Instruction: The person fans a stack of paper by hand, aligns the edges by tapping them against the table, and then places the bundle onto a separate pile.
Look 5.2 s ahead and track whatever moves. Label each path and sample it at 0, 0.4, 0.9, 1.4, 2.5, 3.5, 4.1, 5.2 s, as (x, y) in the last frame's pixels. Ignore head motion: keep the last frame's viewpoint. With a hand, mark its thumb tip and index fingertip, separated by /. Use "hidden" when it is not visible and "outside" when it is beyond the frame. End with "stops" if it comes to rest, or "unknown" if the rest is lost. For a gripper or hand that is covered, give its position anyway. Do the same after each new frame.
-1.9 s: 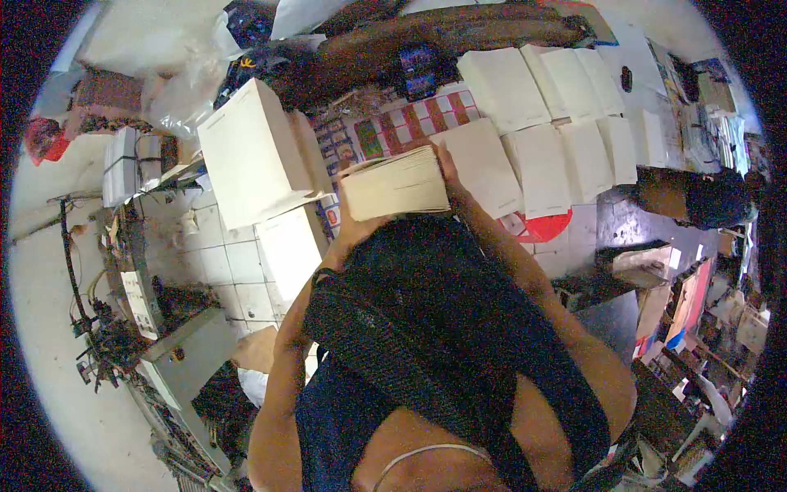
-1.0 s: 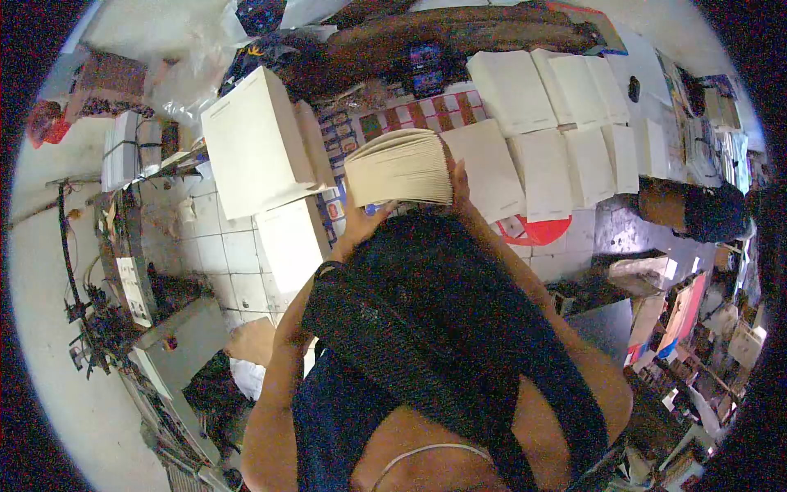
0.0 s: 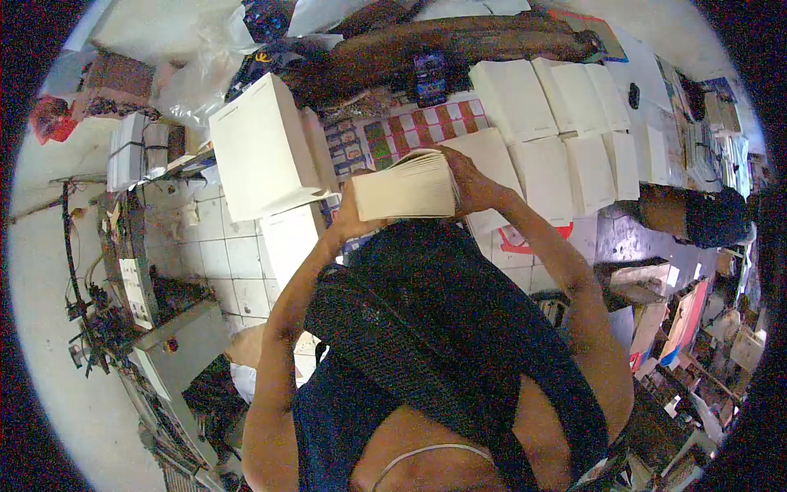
stack of cream paper sheets: (405, 188) (407, 202) (406, 198) (406, 196) (402, 185) (403, 190) (396, 232) (279, 276)
left hand: (392, 218)/(384, 183) (383, 209)/(377, 180) (397, 225)/(364, 175) (386, 200)/(371, 172) (391, 216)/(386, 195) (386, 205)/(378, 178) (381, 235)/(360, 206) (266, 287)/(263, 274)
right hand: (443, 223)/(429, 152) (439, 212)/(424, 157) (429, 207)/(434, 164) (432, 206)/(434, 156) (425, 208)/(439, 164) (431, 208)/(429, 160) (432, 223)/(423, 184) (296, 295)/(317, 252)

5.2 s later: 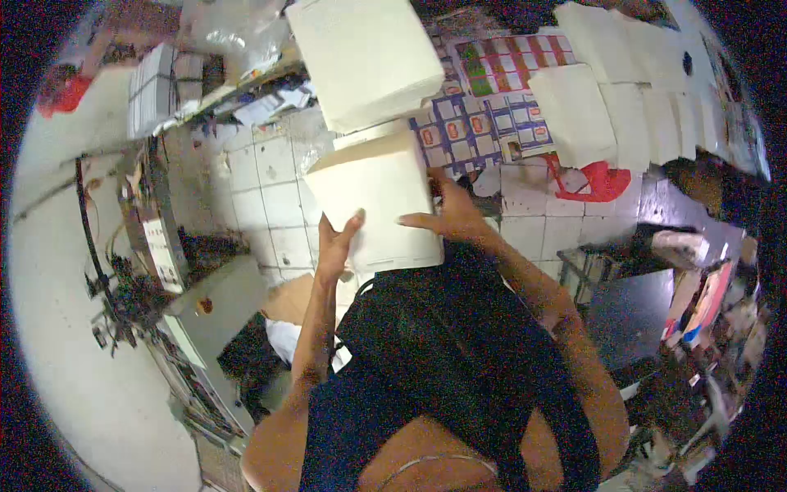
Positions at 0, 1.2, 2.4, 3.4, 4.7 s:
stack of cream paper sheets: (379, 199) (405, 184) (338, 250) (380, 191) (507, 161)
stack of cream paper sheets: (369, 133) (369, 133) (369, 133) (369, 133) (392, 208)
left hand: (362, 214)/(352, 200) (362, 178)/(365, 184) (331, 251)/(341, 196) (343, 192)/(349, 190) (350, 234)/(372, 207)
right hand: (407, 221)/(428, 171) (440, 206)/(442, 187) (364, 267)/(342, 178) (435, 205)/(440, 186) (530, 159)/(518, 140)

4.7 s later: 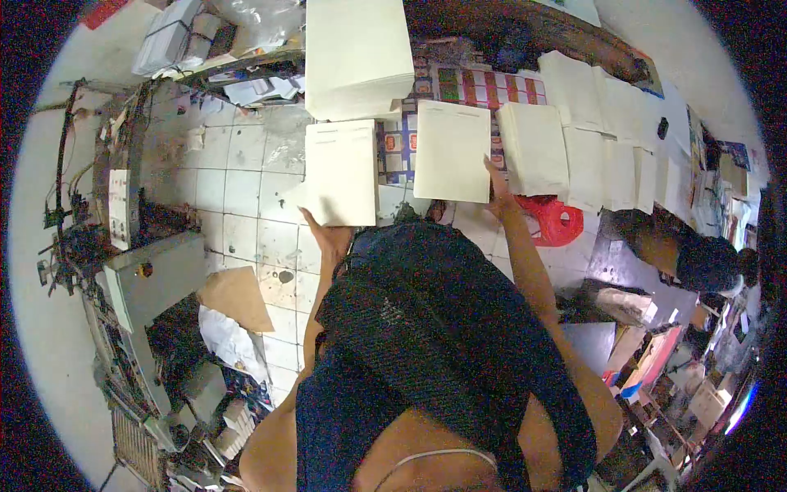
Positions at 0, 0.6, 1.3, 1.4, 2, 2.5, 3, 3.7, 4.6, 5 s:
stack of cream paper sheets: (451, 150) (453, 148) (446, 145) (445, 143) (429, 146) (429, 146) (429, 146) (429, 146) (475, 139) (476, 155)
stack of cream paper sheets: (341, 172) (348, 169) (333, 172) (333, 172) (317, 177) (281, 221) (224, 244) (486, 158) (487, 139) (477, 154)
left hand: (298, 210)/(325, 194) (318, 197)/(335, 188) (309, 197)/(321, 191) (312, 198)/(321, 191) (302, 202)/(297, 197) (308, 265)/(303, 230) (229, 213)/(226, 186) (469, 152)/(450, 151) (426, 114)/(437, 115) (443, 117)/(453, 130)
right hand: (481, 176)/(474, 160) (467, 158)/(470, 149) (457, 192)/(474, 154) (459, 190)/(474, 157) (467, 171)/(489, 141) (341, 171)/(337, 173) (310, 191)/(294, 141) (506, 136)/(504, 131) (456, 145)/(458, 134) (456, 168)/(462, 160)

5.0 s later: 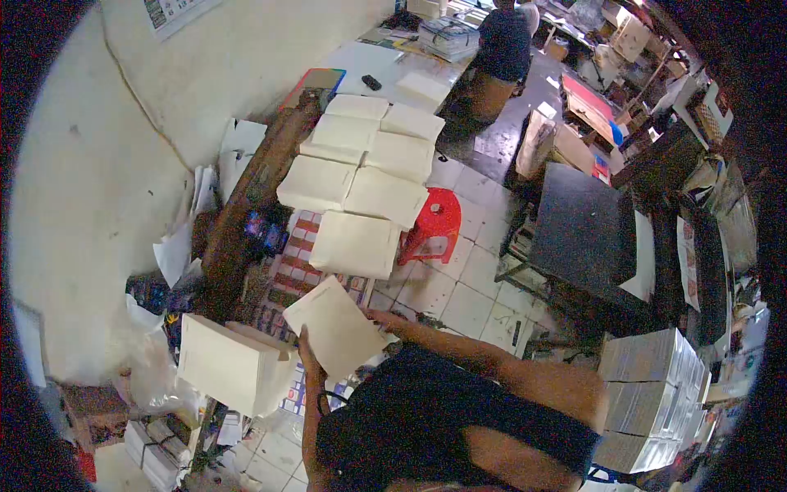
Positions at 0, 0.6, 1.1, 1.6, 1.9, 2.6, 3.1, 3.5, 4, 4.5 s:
stack of cream paper sheets: (332, 332) (319, 318) (265, 279) (278, 314) (273, 317) (270, 314) (276, 323) (270, 336) (253, 335) (254, 337)
stack of cream paper sheets: (333, 326) (324, 324) (319, 308) (327, 314) (329, 314) (326, 313) (331, 314) (335, 299) (325, 304) (317, 319)
left hand: (303, 329)/(317, 321) (298, 333)/(306, 323) (298, 323)/(292, 322) (331, 347)/(273, 323) (292, 347)/(271, 331) (262, 332)/(267, 314) (268, 332)/(272, 316) (296, 309)/(260, 311) (304, 299)/(269, 300) (263, 338)/(259, 318)
right hand: (350, 327)/(348, 313) (348, 311)/(342, 299) (343, 298)/(313, 274) (356, 298)/(310, 281) (331, 281)/(303, 264) (313, 235)/(295, 256) (314, 242)/(300, 263) (312, 242)/(302, 262) (342, 303)/(284, 274) (312, 279)/(289, 258)

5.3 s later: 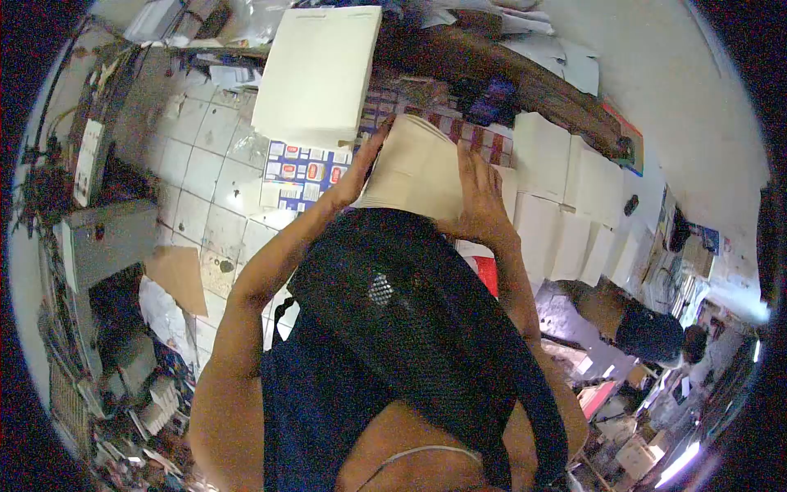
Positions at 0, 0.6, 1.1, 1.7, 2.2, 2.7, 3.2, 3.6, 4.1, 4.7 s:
left hand: (380, 139)/(395, 120) (361, 167)/(372, 147) (361, 216)/(362, 184) (362, 216)/(363, 184) (362, 218)/(360, 182) (365, 219)/(366, 177) (364, 223)/(363, 185) (368, 229)/(362, 173) (364, 229)/(362, 186) (371, 229)/(371, 174)
right hand: (434, 220)/(467, 145) (431, 206)/(476, 137) (438, 204)/(464, 140) stops

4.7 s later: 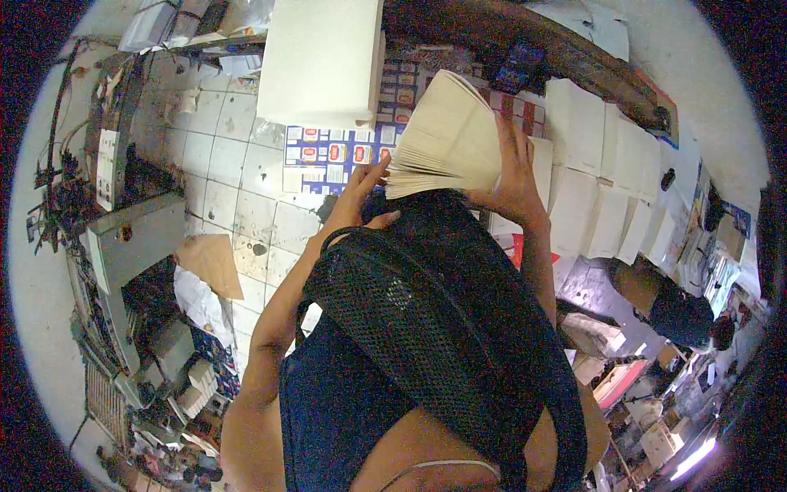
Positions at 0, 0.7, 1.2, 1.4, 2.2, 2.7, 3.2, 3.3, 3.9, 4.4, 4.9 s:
left hand: (396, 217)/(391, 157) (393, 205)/(387, 155) (395, 203)/(386, 151) (403, 212)/(392, 146) (409, 209)/(395, 142) (408, 203)/(394, 148) (411, 201)/(399, 138) (411, 201)/(400, 143) (414, 201)/(401, 135) (410, 198)/(397, 145) (413, 194)/(398, 137)

